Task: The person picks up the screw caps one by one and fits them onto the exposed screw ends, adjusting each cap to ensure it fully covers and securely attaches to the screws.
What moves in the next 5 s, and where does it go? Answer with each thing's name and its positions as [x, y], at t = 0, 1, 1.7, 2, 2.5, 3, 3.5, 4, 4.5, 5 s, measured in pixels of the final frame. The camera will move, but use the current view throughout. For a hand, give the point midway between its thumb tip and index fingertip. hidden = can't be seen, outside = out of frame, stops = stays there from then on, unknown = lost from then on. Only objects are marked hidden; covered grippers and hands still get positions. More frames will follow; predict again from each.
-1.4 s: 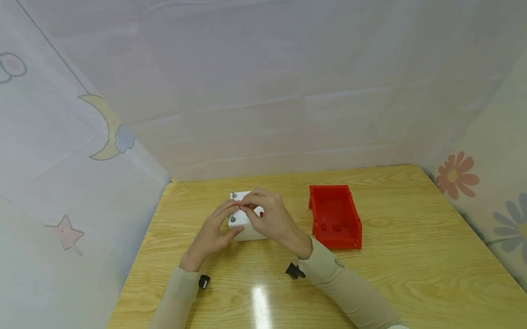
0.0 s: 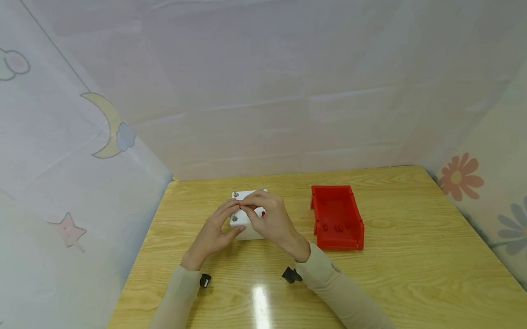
small red screw cap: [240, 206] [237, 207] [236, 207] [236, 208] [235, 209] [234, 210] stops

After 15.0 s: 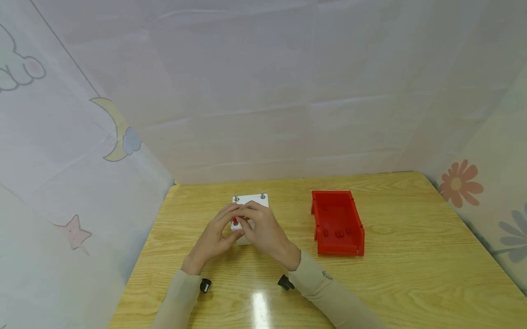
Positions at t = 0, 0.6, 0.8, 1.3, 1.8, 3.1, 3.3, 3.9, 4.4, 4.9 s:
right hand: [240, 218] [245, 213] [246, 212] [249, 210] [253, 206] [270, 202] [272, 202] [281, 202] [289, 202] [297, 201]

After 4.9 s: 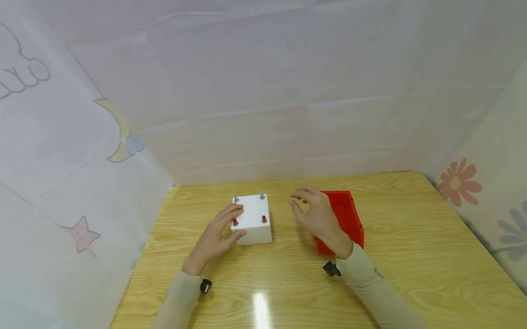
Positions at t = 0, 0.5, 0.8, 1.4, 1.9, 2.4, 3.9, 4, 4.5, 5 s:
right hand: [296, 201] [302, 200] [305, 200] [309, 198] [312, 197] [315, 196] [325, 194] stops

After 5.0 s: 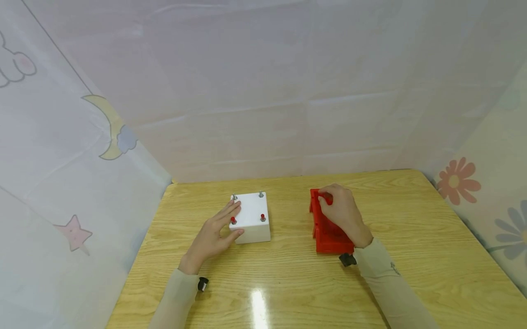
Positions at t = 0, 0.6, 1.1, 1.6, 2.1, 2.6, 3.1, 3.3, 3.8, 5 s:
right hand: [325, 196] [326, 200] [324, 202] [323, 207] [324, 209] [327, 213] [331, 215] [331, 215] [333, 214] [329, 206]

